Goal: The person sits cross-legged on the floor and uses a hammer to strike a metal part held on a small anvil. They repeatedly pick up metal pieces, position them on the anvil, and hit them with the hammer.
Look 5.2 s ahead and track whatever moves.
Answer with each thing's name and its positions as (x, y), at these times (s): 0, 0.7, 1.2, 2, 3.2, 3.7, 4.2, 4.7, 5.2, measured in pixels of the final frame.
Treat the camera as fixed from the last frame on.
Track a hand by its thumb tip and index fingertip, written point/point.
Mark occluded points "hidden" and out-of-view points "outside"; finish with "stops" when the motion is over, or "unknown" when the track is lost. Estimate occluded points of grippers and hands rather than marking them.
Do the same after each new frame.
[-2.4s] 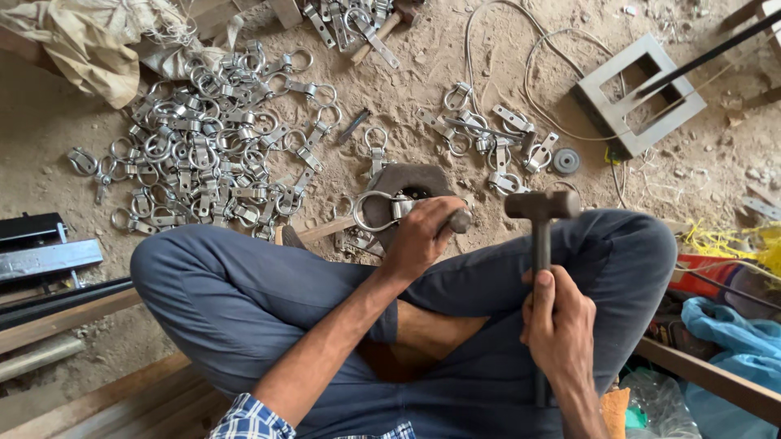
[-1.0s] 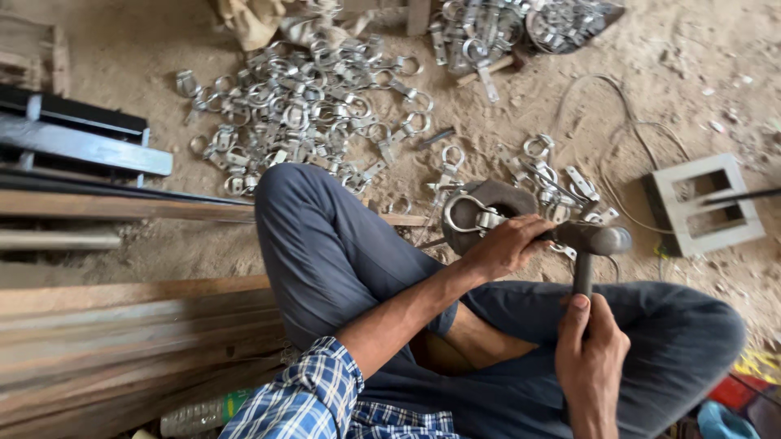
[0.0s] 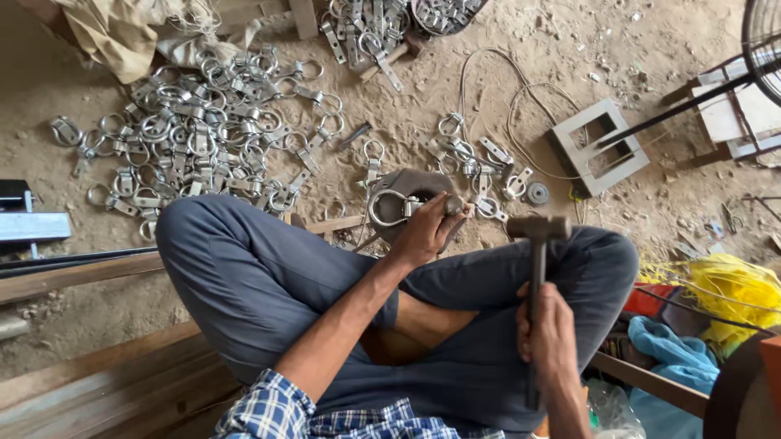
steel hammer: (538, 268) (505, 231) (480, 217) (486, 217) (543, 254) (524, 253) (506, 231) (490, 227) (518, 260)
metal punch: (448, 209) (418, 169) (382, 163) (374, 157) (432, 193) (437, 189) (441, 196) (444, 198) (449, 194)
steel ring latch with strap: (411, 207) (427, 222) (410, 220) (417, 214) (387, 216) stops
left hand: (464, 214)/(461, 200) (423, 196)/(416, 179) (399, 197)/(389, 187) (402, 179)/(377, 169) (449, 196)/(449, 183) (445, 200)/(441, 184) stops
right hand: (543, 287)/(524, 299) (485, 245)/(489, 236) (468, 235)/(463, 221) (470, 235)/(469, 225) (517, 278)/(517, 273) (513, 271)/(506, 278) (502, 256)/(505, 261) (495, 260)/(500, 256) (519, 267)/(512, 286)

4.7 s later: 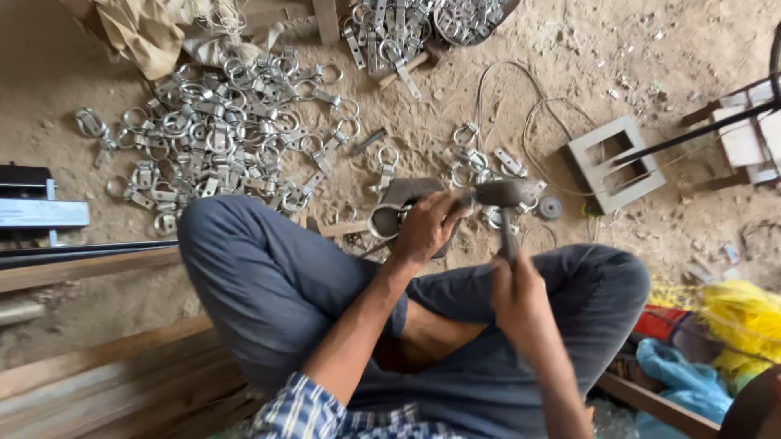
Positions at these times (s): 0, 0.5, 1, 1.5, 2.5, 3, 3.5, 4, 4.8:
steel hammer: (509, 234) (534, 268) (524, 266) (520, 263) (512, 260) (510, 259) (508, 256) (510, 253) (496, 254)
metal punch: (459, 205) (464, 201) (472, 207) (475, 207) (477, 206) (476, 205) (434, 203) (440, 218) (452, 218)
left hand: (465, 211)/(463, 191) (463, 210)/(461, 191) (472, 216)/(469, 197) (474, 217)/(472, 200) (474, 218)/(472, 199) (472, 215)/(471, 197) (452, 215)/(445, 206) (459, 225)/(455, 211) (459, 227)/(457, 205)
right hand: (514, 267)/(519, 264) (536, 275)/(528, 294) (518, 285)/(536, 300) (514, 283)/(533, 298) (510, 284)/(520, 256) (507, 281)/(518, 254) (506, 279)/(516, 252) (509, 275)/(518, 245) (503, 278)/(511, 273)

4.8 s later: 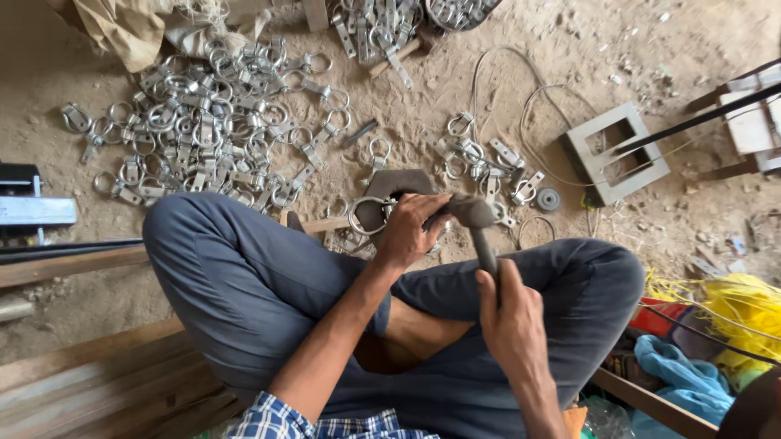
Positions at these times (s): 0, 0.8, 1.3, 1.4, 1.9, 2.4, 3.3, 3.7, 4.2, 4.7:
steel hammer: (483, 250) (528, 264) (498, 262) (500, 262) (501, 260) (501, 261) (497, 265) (498, 265) stops
metal punch: (442, 211) (453, 207) (448, 213) (449, 211) (453, 210) (453, 210) (442, 207) (422, 201) (429, 210) (456, 204)
right hand: (489, 276)/(498, 271) (520, 291)/(503, 302) (488, 279)/(491, 294) (490, 279)/(489, 290) (489, 278)/(486, 285) (488, 278)/(487, 286) (485, 280)/(484, 294) (486, 278)/(482, 290) (489, 281)/(482, 289) (504, 272)/(489, 285)

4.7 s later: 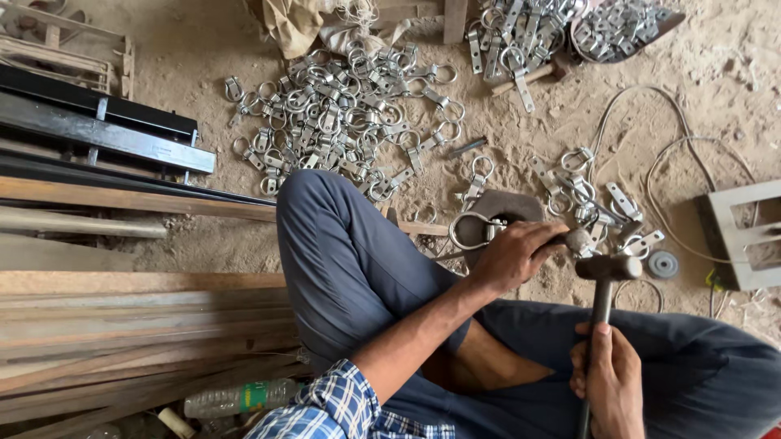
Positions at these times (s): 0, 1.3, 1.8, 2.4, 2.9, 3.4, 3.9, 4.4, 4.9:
steel hammer: (600, 310) (612, 290) (604, 295) (666, 305) (603, 307) (622, 344) (626, 336) stops
metal punch: (564, 239) (566, 239) (568, 238) (559, 242) (548, 247) (496, 186) (438, 177) (443, 192) (447, 196)
steel ring latch with strap: (491, 230) (491, 230) (491, 230) (491, 230) (491, 230) (491, 230) (491, 230) (508, 236) (508, 235)
left hand: (562, 251)/(563, 228) (569, 251)/(569, 228) (570, 250)/(569, 229) (563, 253)/(565, 230) (559, 247)/(555, 233) (502, 201)/(510, 189) (443, 206)/(444, 196) (460, 211)/(444, 217) (466, 218)/(444, 221)
right hand: (603, 325)/(579, 333) (605, 317)/(600, 328) (593, 315)/(600, 331) (652, 330)/(642, 335) (596, 320)/(582, 327) (618, 355)/(594, 364) stops

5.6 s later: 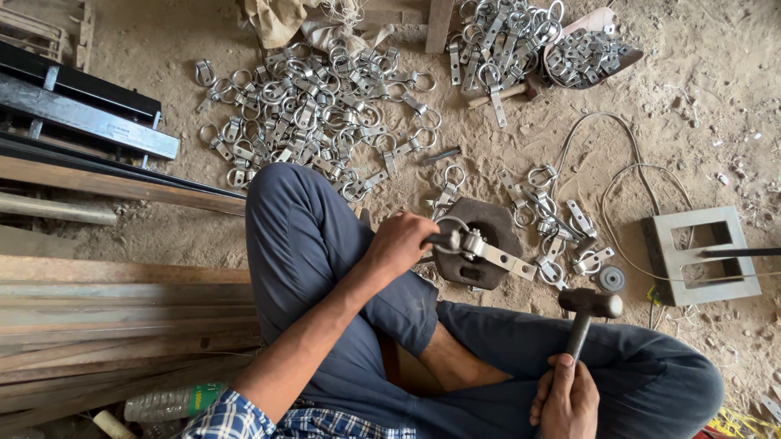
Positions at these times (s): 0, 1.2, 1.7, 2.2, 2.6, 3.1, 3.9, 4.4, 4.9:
metal punch: (439, 239) (436, 229) (437, 229) (438, 230) (437, 230) (437, 229) (464, 213) (486, 232) (491, 238)
steel ring latch with strap: (481, 249) (479, 246) (480, 243) (479, 243) (478, 242) (478, 242) (480, 245) (463, 235) (463, 235)
left hand: (432, 238)/(434, 241) (427, 234)/(427, 230) (427, 233)/(425, 231) (428, 233)/(426, 231) (428, 234)/(425, 231) (428, 234)/(425, 232) (469, 231)/(471, 235) (506, 249)/(507, 243) (507, 253)/(508, 246)
right hand: (568, 355)/(548, 363) (566, 355)/(547, 364) (567, 355)/(547, 365) (567, 356)/(548, 365) (563, 354)/(548, 366) (549, 354)/(545, 374) stops

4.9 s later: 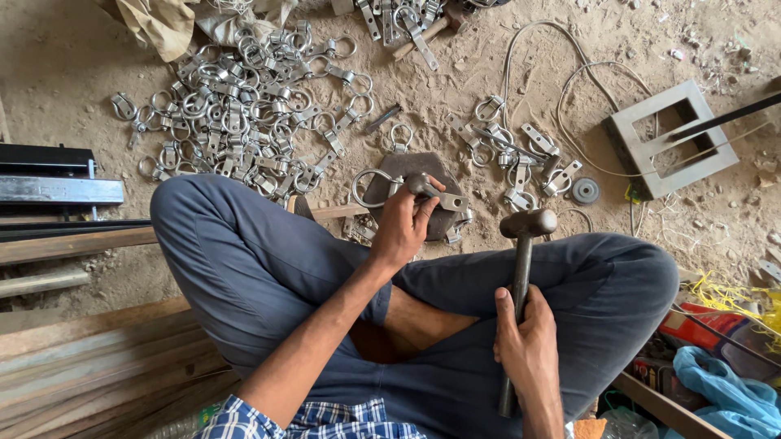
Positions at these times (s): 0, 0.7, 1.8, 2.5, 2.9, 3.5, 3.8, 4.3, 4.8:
steel hammer: (521, 268) (517, 268) (494, 244) (465, 253) (515, 307) (531, 304) (528, 299) (645, 429) (539, 305)
metal punch: (417, 188) (454, 191) (450, 202) (441, 206) (425, 196) (420, 192) (439, 197) (444, 206) (422, 195)
left hand: (436, 198)/(437, 191) (454, 207)/(456, 184) (455, 213)/(457, 187) (449, 218)/(451, 191) (439, 205)/(442, 193) (443, 199)/(443, 190) (447, 205)/(447, 185) (446, 215)/(448, 193) (439, 205)/(438, 190)
right hand: (499, 290)/(502, 300) (500, 287)/(501, 309) (486, 271)/(479, 286) (459, 287)/(470, 293) (511, 336)/(490, 338) (530, 327)/(501, 332) (520, 324)/(498, 331) (502, 330)/(508, 318) (536, 329)/(515, 336)

